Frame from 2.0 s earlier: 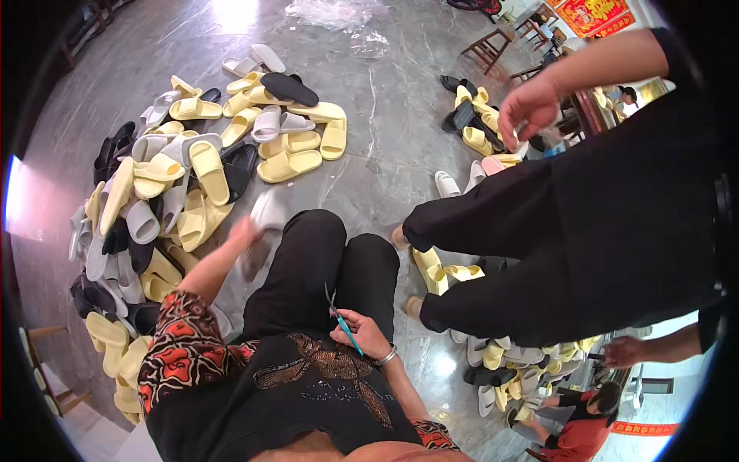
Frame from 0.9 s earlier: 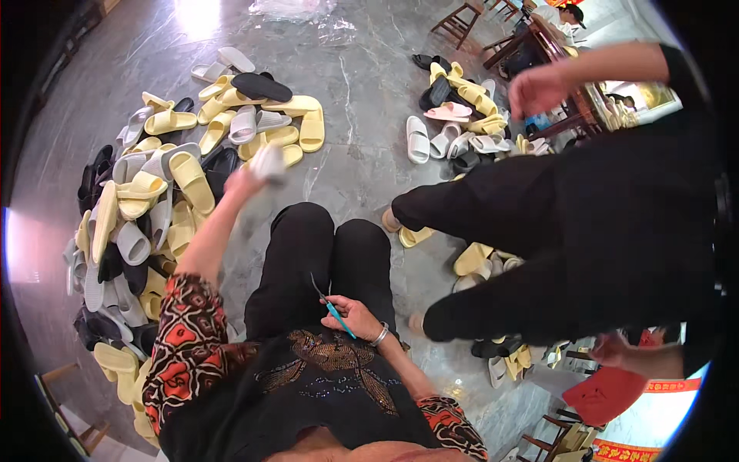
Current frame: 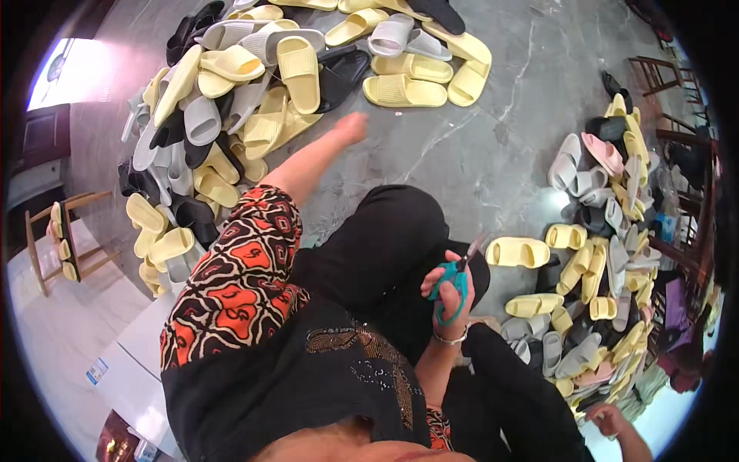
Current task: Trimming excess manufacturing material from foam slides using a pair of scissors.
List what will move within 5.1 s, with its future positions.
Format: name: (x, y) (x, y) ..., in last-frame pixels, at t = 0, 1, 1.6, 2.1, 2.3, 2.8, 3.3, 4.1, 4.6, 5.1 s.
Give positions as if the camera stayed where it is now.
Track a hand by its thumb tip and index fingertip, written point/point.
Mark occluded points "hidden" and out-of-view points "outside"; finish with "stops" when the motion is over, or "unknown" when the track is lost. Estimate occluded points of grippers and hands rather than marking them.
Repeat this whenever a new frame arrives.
teal-handled scissors: (456, 277) (467, 263) (482, 345) (445, 349) (394, 339) (380, 300) (414, 308) (474, 236) (473, 247) (586, 329)
yellow foam slide: (412, 67) (402, 100) outside (315, 353) (310, 341) (296, 340) (318, 320) (343, 200) (358, 131) (379, 269)
yellow foam slide: (404, 91) (377, 124) (384, 206) (392, 320) (389, 302) (396, 272) (438, 269) (422, 264) (420, 268) (531, 289)
left hand: (361, 129)/(363, 121) (397, 105)/(387, 103) outside/(387, 394) (307, 309)/(303, 304) (296, 297)/(293, 296) (294, 300)/(293, 299) (285, 278)/(285, 263) (329, 152)/(330, 163) (320, 113)/(316, 125) (369, 269)/(381, 255)
right hand: (444, 281)/(449, 254) (473, 269)/(454, 238) (508, 361)/(499, 319) (450, 368)/(443, 314) (403, 356)/(389, 318) (387, 295)/(371, 294) (401, 322)/(407, 294) (467, 249)/(486, 225) (465, 263)/(486, 231) (578, 320)/(590, 310)

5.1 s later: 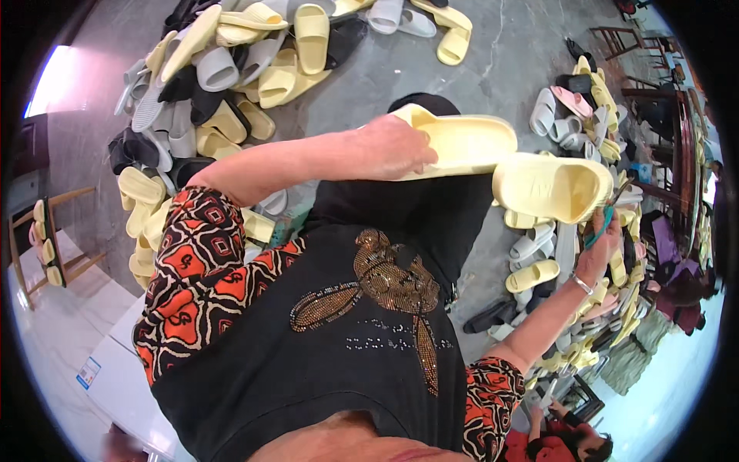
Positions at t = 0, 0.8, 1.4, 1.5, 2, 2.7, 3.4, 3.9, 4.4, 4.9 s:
teal-handled scissors: (605, 216) (496, 180) (510, 211) (512, 215) (519, 231) (514, 209) (506, 247) (464, 224) (530, 207) (498, 173)
yellow foam slide: (445, 143) (420, 152) (638, 141) (648, 149) hidden hidden hidden hidden hidden hidden
yellow foam slide: (552, 187) (475, 158) (644, 183) (647, 181) hidden hidden hidden hidden hidden hidden
yellow foam slide: (277, 77) (277, 77) (277, 77) (277, 77) (277, 77) (298, 61) (407, 228) (392, 238) (338, 34) (470, 83)
yellow foam slide: hidden hidden hidden hidden hidden (277, 105) (438, 153) (422, 157) stops
left hand: (418, 168)/(427, 157) (388, 130)/(386, 108) (319, 122)/(317, 131) (293, 141)/(292, 149) (276, 105)/(277, 110) (245, 81)/(255, 69) (352, 182)/(371, 173) (324, 204)/(342, 190) (349, 81)/(361, 61) (460, 158)/(463, 155)
right hand: (597, 207)/(603, 201) (487, 178)/(507, 171) (626, 241)/(635, 233) (625, 236)/(633, 232) (523, 212)/(517, 214) (514, 193)/(514, 188) (515, 254)/(498, 224) (496, 237)/(446, 220) (541, 215)/(529, 179) (477, 162)/(504, 151)

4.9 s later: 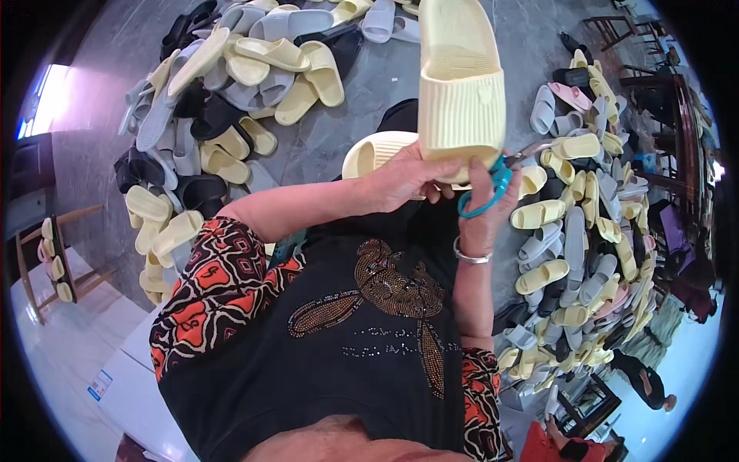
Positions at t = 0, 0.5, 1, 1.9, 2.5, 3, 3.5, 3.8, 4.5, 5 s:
teal-handled scissors: (497, 176) (590, 232) (516, 169) (650, 187) (514, 253) (501, 251) (550, 228) (516, 260) (525, 216) (472, 235)
yellow foam slide: (461, 87) (522, 206) (466, 178) (653, 151) hidden hidden hidden hidden hidden hidden
yellow foam slide: (381, 156) (412, 165) (406, 167) (656, 106) hidden hidden hidden hidden hidden hidden
yellow foam slide: (271, 53) (271, 53) (271, 53) (271, 53) (271, 53) (314, 52) (426, 111) (383, 161) (348, 141) (288, 24)
yellow foam slide: (323, 73) (323, 73) (323, 73) (323, 73) (323, 73) (378, 79) (495, 113) (467, 190) (465, 182) (457, 184)
left hand: (456, 163)/(460, 159) (364, 149)/(362, 140) (374, 138)/(380, 135) (322, 119)/(331, 134) (273, 65)/(268, 54) (293, 64)/(295, 59) (372, 117)/(388, 101) (345, 192)/(354, 183) (307, 169)/(310, 155) (257, 42)/(265, 47)
right hand: (475, 166)/(501, 152) (576, 224)/(583, 207) (499, 166)/(511, 144) (635, 183)/(642, 181) (518, 234)/(511, 233) (509, 232)/(503, 231) (560, 225)/(547, 207) (543, 271)/(504, 234) (546, 201)/(510, 185) (453, 234)/(482, 220)

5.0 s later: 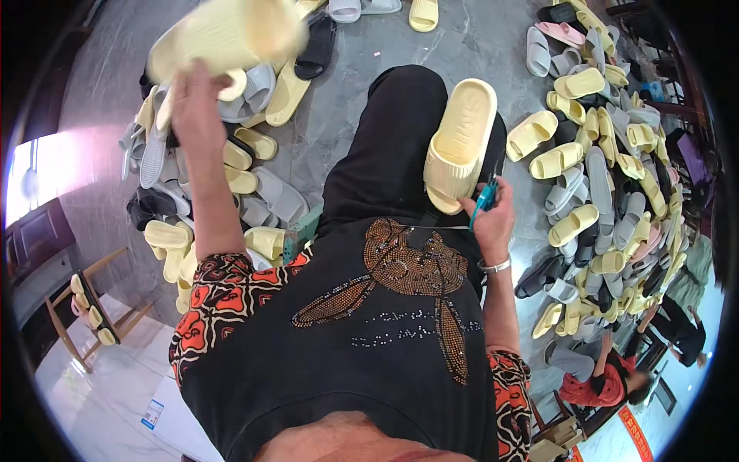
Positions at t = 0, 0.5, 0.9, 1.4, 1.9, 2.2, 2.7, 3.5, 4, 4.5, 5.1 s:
teal-handled scissors: (486, 196) (473, 188) (571, 179) (509, 120) (486, 168) (487, 178) (543, 153) (564, 206) (569, 191) (520, 236) (436, 201)
yellow foam slide: (225, 37) (386, 124) (401, 129) (402, 157) (375, 177) (369, 181) (420, 138) hidden hidden hidden hidden
yellow foam slide: (460, 146) (456, 140) (506, 148) (485, 158) (441, 194) (436, 196) (487, 158) hidden hidden hidden hidden
yellow foam slide: (231, 84) (231, 84) (231, 84) (231, 84) (231, 84) (231, 84) (231, 84) (213, 69) (308, 73) (372, 208) (365, 228)
yellow foam slide: (176, 92) (176, 92) (176, 92) (176, 92) (176, 92) (176, 92) (176, 92) (176, 92) outside (446, 176) (370, 164)
left hand: (205, 63)/(215, 65) (379, 145)/(376, 118) (382, 168)/(382, 90) (383, 168)/(426, 110) (386, 192)/(407, 139) (385, 148)/(368, 135) (263, 102)/(270, 108) (221, 70)/(220, 73) (270, 107)/(277, 78) (305, 202)/(325, 188) (310, 247)/(327, 239)
right hand: (467, 199)/(494, 177) (464, 196)/(488, 174) (559, 190)/(576, 153) (505, 134)/(498, 101) (482, 180)/(484, 151) (467, 186)/(488, 157) (520, 175)/(523, 149) (570, 184)/(568, 190) (572, 168)/(568, 169) (536, 247)/(499, 213) (445, 177)/(419, 218)

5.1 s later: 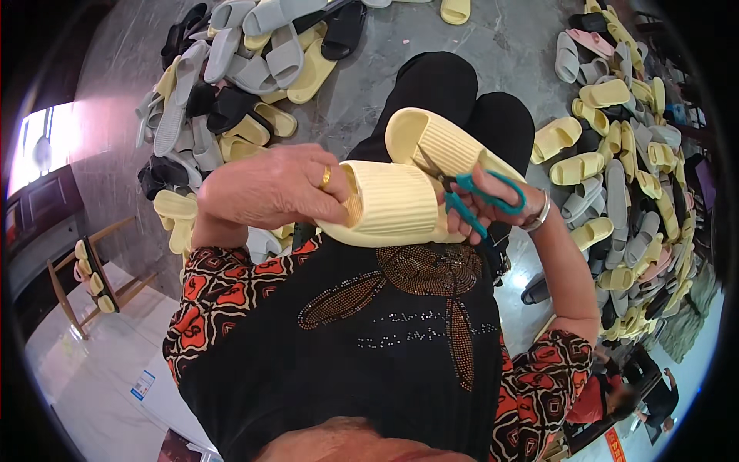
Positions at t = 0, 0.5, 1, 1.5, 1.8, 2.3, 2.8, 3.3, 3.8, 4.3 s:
teal-handled scissors: (462, 189) (501, 206) (475, 218) (446, 187) (457, 187) (409, 175) (466, 147) (478, 149) (519, 205) (487, 188)
yellow foam slide: (390, 204) (373, 199) (366, 199) (371, 217) (368, 225) (376, 234) (387, 232) (407, 234) (414, 232) (424, 256)
left hand: (327, 221)/(347, 214) (295, 215)/(314, 209) (277, 220)/(301, 207) (291, 246)/(310, 231) (301, 252)/(310, 248) (322, 270)/(337, 274) (339, 290)/(353, 275) (359, 291)/(377, 273) (368, 288)/(385, 271) (382, 319)/(393, 297)
right hand: (474, 165)/(442, 206) (535, 196)/(484, 219) (480, 213)/(466, 236) (442, 184)/(448, 209) (460, 193)/(454, 203) (391, 175)/(413, 197) (471, 151)/(463, 170) (505, 161)/(465, 157) (525, 227)/(503, 199) (525, 213)/(461, 187)

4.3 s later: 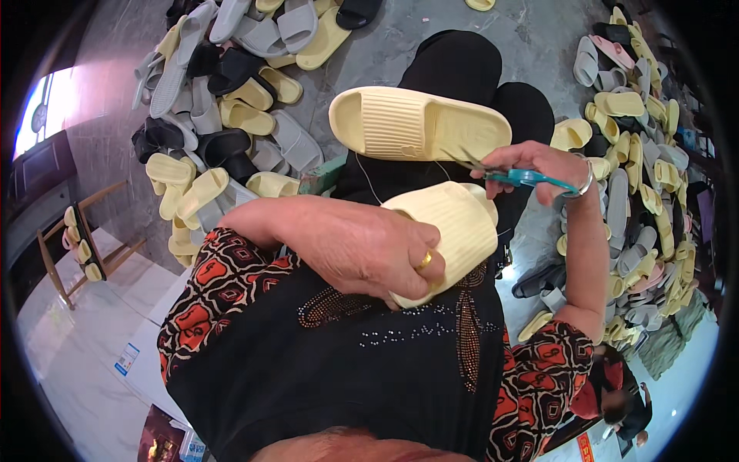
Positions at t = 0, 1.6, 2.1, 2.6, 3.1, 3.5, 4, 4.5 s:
teal-handled scissors: (508, 176) (551, 111) (523, 84) (603, 144) (622, 198) (622, 173) (561, 180) (528, 170)
yellow foam slide: (441, 240) outside (520, 28) (549, 76) (546, 100) (514, 131) (490, 177) (473, 173)
yellow foam slide: (419, 125) (419, 125) (419, 125) (419, 125) (402, 103) (392, 75) (402, 141) (401, 142)
left hand: (390, 305)/(403, 281) outside (481, 80)/(504, 70) (369, 112)/(373, 89) (353, 106)/(363, 72) (345, 75)/(367, 39) (379, 138)/(397, 109) (387, 131)/(398, 110)
right hand: (548, 207)/(478, 170) (543, 117)/(550, 101) (506, 74)/(524, 69) (588, 140)/(624, 135) (606, 168)/(651, 171) (604, 174)/(632, 146) (541, 184)/(566, 163) (512, 171)/(531, 153)

